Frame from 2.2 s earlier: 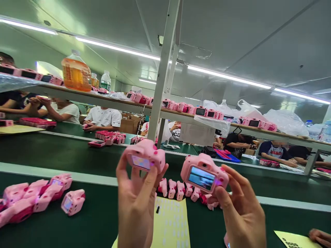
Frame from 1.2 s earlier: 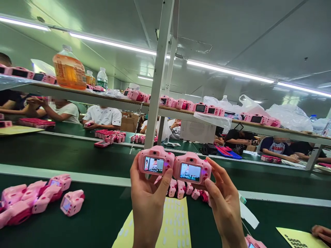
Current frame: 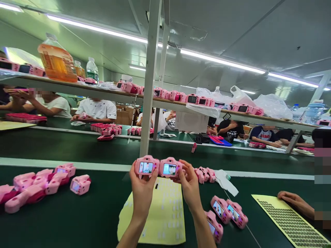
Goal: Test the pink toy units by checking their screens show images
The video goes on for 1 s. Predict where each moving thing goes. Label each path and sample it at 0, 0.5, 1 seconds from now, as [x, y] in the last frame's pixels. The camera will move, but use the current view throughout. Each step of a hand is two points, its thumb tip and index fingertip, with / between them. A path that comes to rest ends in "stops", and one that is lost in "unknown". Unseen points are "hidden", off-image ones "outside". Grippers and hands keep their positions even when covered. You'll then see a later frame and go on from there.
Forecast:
pink toy camera: [147, 166] [135, 234] [134, 238]
pink toy camera: [171, 168] [165, 236] [164, 241]
left hand: [157, 166]/[140, 160] [148, 229]/[128, 221] [147, 237]/[125, 225]
right hand: [179, 166]/[179, 162] [176, 231]/[174, 221] [175, 238]/[173, 227]

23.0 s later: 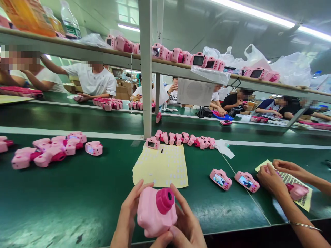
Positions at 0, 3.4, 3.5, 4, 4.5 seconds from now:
pink toy camera: [157, 211] hidden hidden [212, 165] [208, 160]

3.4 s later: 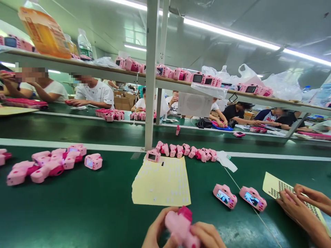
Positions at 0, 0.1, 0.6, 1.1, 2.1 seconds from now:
bunch of pink toy cameras: [52, 164] [52, 164] [52, 164] [52, 164] [69, 169]

